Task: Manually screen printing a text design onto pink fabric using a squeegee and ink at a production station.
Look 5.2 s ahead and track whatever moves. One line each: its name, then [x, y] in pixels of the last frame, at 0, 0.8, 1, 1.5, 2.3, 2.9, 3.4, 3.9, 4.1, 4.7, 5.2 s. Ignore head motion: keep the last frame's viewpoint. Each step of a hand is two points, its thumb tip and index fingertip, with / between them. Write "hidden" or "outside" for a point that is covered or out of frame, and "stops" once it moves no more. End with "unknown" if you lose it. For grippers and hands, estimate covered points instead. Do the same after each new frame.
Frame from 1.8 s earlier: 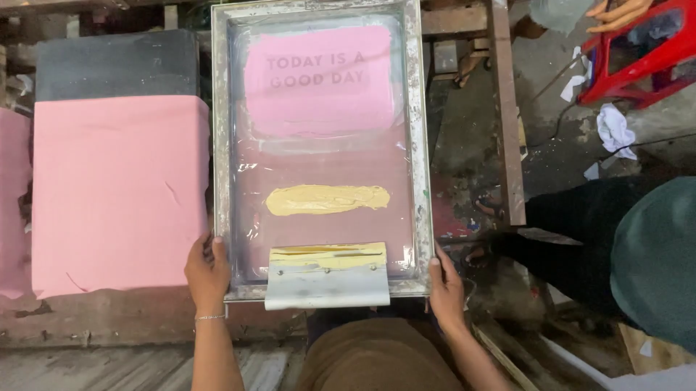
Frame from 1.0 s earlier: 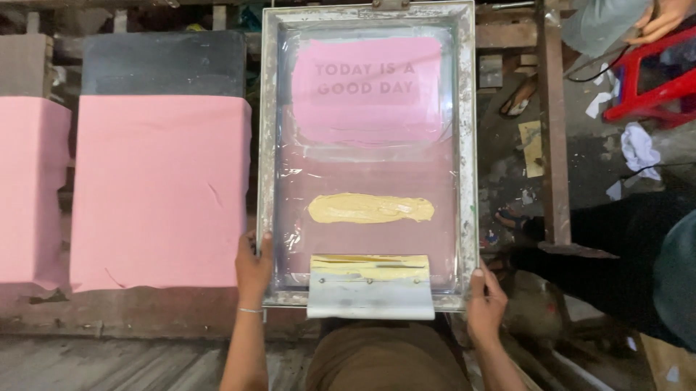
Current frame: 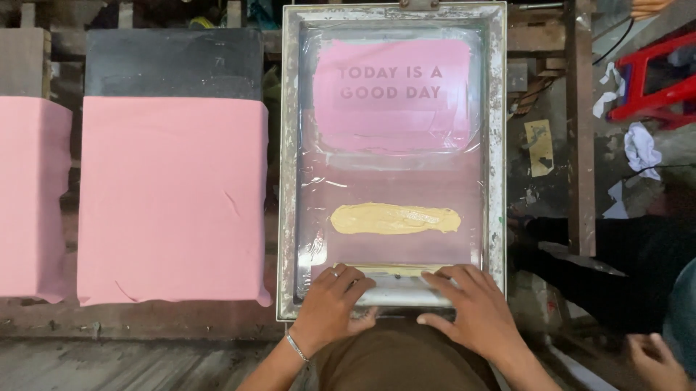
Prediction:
metal-handled squeegee: [398, 289] [403, 227] [404, 231] [401, 269] [397, 261] [404, 292] [395, 251] [401, 275] [399, 243] [400, 294] [401, 258]
left hand: [375, 305]/[372, 285] [354, 221]/[362, 206] [353, 211]/[356, 209] [341, 258]/[357, 249] [338, 242]/[353, 239] [345, 287]/[359, 273] [333, 252]/[350, 240] [338, 288]/[352, 274] [332, 257]/[349, 250] [340, 304]/[352, 295] [326, 273]/[347, 260]
right hand: [420, 318]/[423, 275] [435, 213]/[430, 209] [432, 216]/[428, 210] [443, 251]/[423, 244] [447, 245]/[421, 234] [444, 284]/[431, 270] [453, 251]/[424, 241] [440, 291]/[427, 272] [439, 254]/[425, 242] [441, 306]/[426, 296] [431, 277]/[426, 263]

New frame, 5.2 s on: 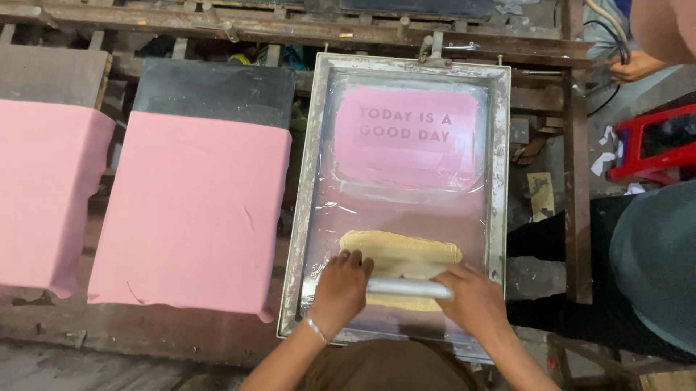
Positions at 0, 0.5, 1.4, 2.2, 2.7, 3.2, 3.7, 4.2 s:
metal-handled squeegee: [406, 287] [398, 295] [401, 273] [398, 328] [399, 315] [402, 311] [401, 313] [405, 334]
left hand: [341, 285]/[361, 275] [358, 283]/[363, 284] [359, 269]/[364, 264] [357, 315]/[360, 317] [353, 310]/[359, 303] [357, 307]/[363, 300] [354, 310]/[364, 301] [362, 325]/[371, 325]
right hand: [437, 298]/[433, 285] [438, 307]/[435, 302] [434, 280]/[434, 275] [430, 336]/[434, 332] [429, 319]/[431, 317] [434, 318]/[434, 313] [432, 321]/[435, 313] [444, 338]/[436, 330]

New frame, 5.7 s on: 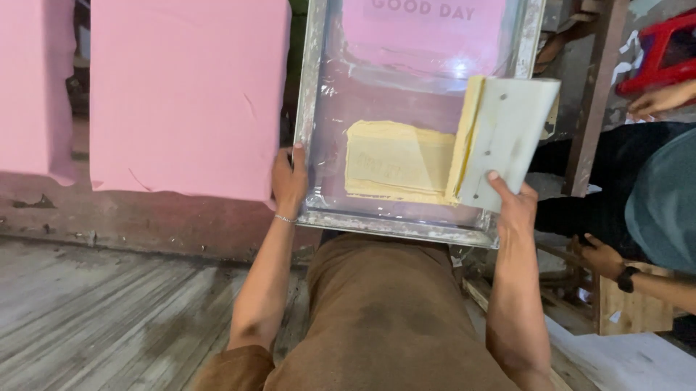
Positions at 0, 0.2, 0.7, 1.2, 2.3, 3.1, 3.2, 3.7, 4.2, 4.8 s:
metal screen printing frame: [414, 81] [423, 80] [396, 94] [377, 89] [358, 99] [383, 111] [383, 112] [379, 110] [410, 121] [410, 121]
metal-handled squeegee: [502, 142] [532, 144] [469, 166] [428, 142] [384, 148] [370, 224] [367, 237] [357, 248] [346, 243] [346, 243]
left hand: [300, 145]/[300, 153] [301, 149]/[305, 151] [273, 167]/[276, 174] [275, 159]/[271, 182] [258, 172]/[257, 193] [274, 172]/[269, 180] [275, 172]/[269, 180] [279, 172]/[270, 177] [586, 250]/[572, 217] [653, 253]/[630, 208]
right hand: [484, 171]/[496, 169] [508, 178]/[514, 174] [474, 189]/[488, 176] [475, 187]/[475, 182] [443, 199]/[447, 191] [420, 242]/[418, 237] [411, 248]/[408, 247] [398, 293]/[417, 260] outside outside

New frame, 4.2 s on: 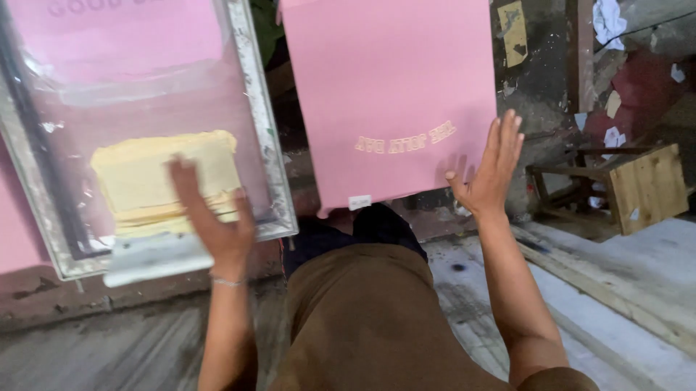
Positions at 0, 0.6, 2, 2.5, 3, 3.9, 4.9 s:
metal screen printing frame: [141, 92] [141, 92] [130, 94] [113, 94] [63, 91] stops
metal-handled squeegee: [169, 248] [169, 248] [169, 248] [169, 248] [146, 226] [152, 208] [145, 188]
left hand: [240, 188]/[193, 161] [401, 163]/[356, 126] outside outside outside outside outside
right hand: [443, 173]/[498, 118] [466, 162]/[493, 103] [240, 231]/[243, 193] [178, 205]/[173, 187] [27, 260]/[20, 210] [62, 202]/[57, 197] [51, 178]/[39, 175]

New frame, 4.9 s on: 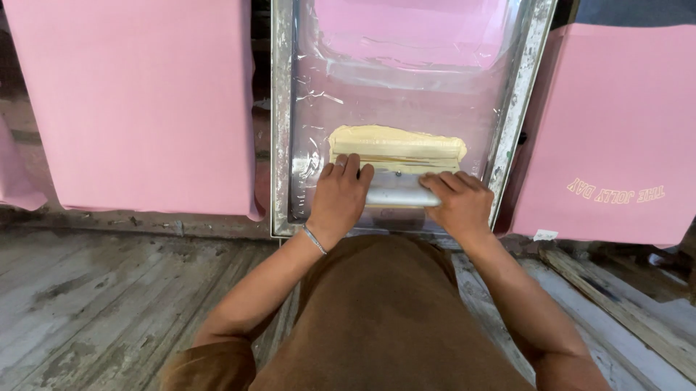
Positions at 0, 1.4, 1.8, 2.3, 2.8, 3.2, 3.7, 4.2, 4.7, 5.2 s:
metal screen printing frame: [405, 85] [405, 85] [418, 78] [442, 96] [365, 115] [357, 115] [366, 116] stops
metal-handled squeegee: [398, 184] [429, 171] [505, 143] [554, 173] [450, 174] [429, 149] [443, 160] [373, 189] [369, 240] [373, 203]
left hand: [358, 175]/[360, 178] [315, 200]/[284, 170] [281, 172]/[284, 171] [270, 208]/[276, 194] [237, 213]/[233, 215] [236, 207]/[237, 209] [257, 201]/[247, 202] [280, 207]/[275, 171] [318, 256]/[319, 254] [321, 209]/[321, 208]
right hand: [428, 188]/[426, 185] [451, 219]/[462, 212] [485, 202]/[500, 190] [512, 243]/[522, 229] [439, 245]/[454, 229] [447, 239]/[460, 224] [440, 236]/[454, 220] [388, 220]/[395, 215] [389, 258]/[384, 256] [391, 221]/[388, 220]

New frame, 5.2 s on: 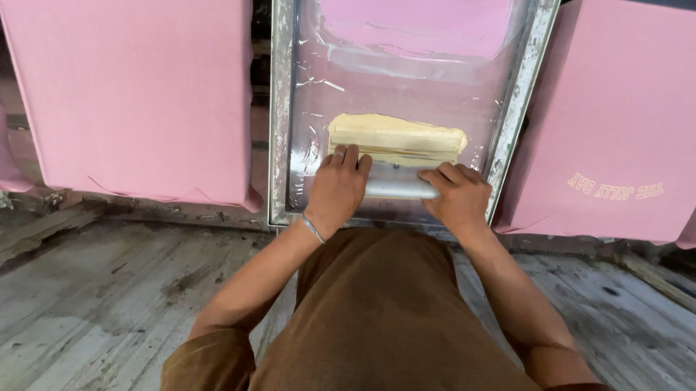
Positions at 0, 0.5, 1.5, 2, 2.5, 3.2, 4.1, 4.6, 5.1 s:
metal screen printing frame: [405, 74] [405, 74] [405, 74] [405, 74] [394, 84] [405, 92] [392, 57] [391, 50] [391, 50]
metal-handled squeegee: [395, 177] [408, 162] [399, 176] [405, 198] [462, 174] [470, 194] [450, 138] [387, 152] [390, 142]
left hand: [358, 165]/[358, 165] [365, 151]/[369, 149] [365, 166]/[366, 166] [373, 217]/[349, 166] [269, 169]/[271, 181] [267, 196]/[266, 201] [281, 144]/[270, 150] [374, 176]/[362, 135] [352, 131]/[356, 126]
right hand: [428, 181]/[426, 179] [437, 164]/[434, 160] [430, 186]/[429, 180] [437, 215]/[445, 206] [458, 199]/[471, 188] [473, 226]/[493, 204] [459, 163]/[476, 152] [415, 170]/[415, 155] [420, 147]/[418, 141]

